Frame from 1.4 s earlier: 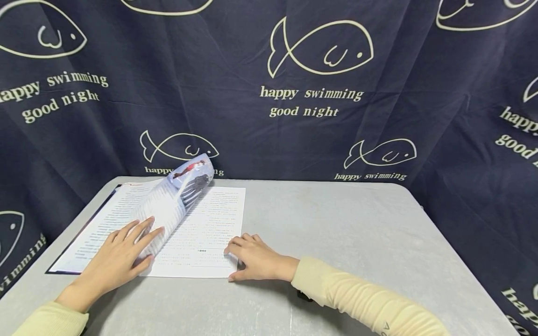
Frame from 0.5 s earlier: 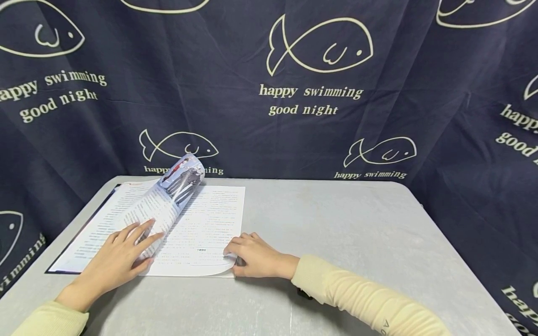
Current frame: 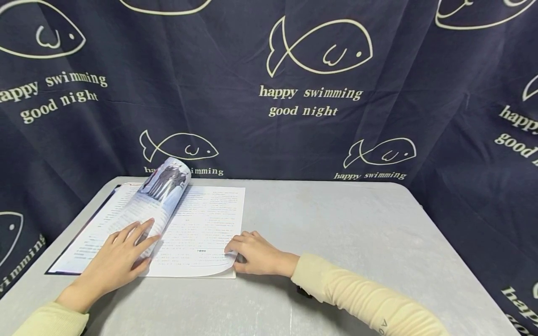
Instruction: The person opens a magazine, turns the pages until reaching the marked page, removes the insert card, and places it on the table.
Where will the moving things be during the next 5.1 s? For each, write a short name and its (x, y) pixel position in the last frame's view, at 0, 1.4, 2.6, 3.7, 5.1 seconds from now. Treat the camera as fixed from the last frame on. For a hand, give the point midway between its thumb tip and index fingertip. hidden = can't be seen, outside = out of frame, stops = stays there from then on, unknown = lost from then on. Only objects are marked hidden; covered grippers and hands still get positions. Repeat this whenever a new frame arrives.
left hand: (158, 248) (165, 260) (167, 261) (162, 246) (160, 244)
right hand: (234, 261) (229, 246) (229, 238) (234, 233) (234, 237)

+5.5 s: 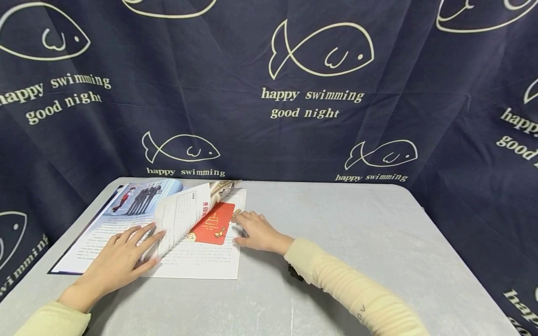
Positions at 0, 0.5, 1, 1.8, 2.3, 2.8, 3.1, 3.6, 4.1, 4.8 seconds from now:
right hand: (236, 231) (237, 224) (235, 218) (233, 214) (231, 213) stops

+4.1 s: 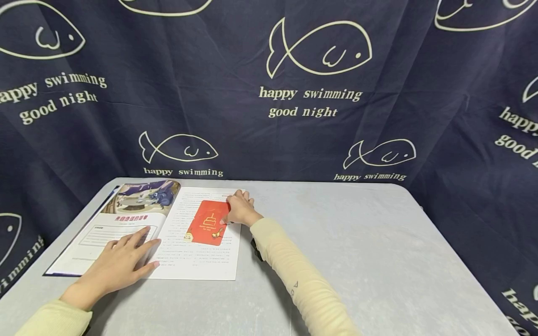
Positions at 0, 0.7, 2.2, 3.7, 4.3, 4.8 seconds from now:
red card with gold cake design: (208, 222) (208, 222) (208, 221) (224, 228) (242, 231) (253, 231)
right hand: (227, 214) (226, 212) (227, 207) (242, 213) (260, 216) (270, 216)

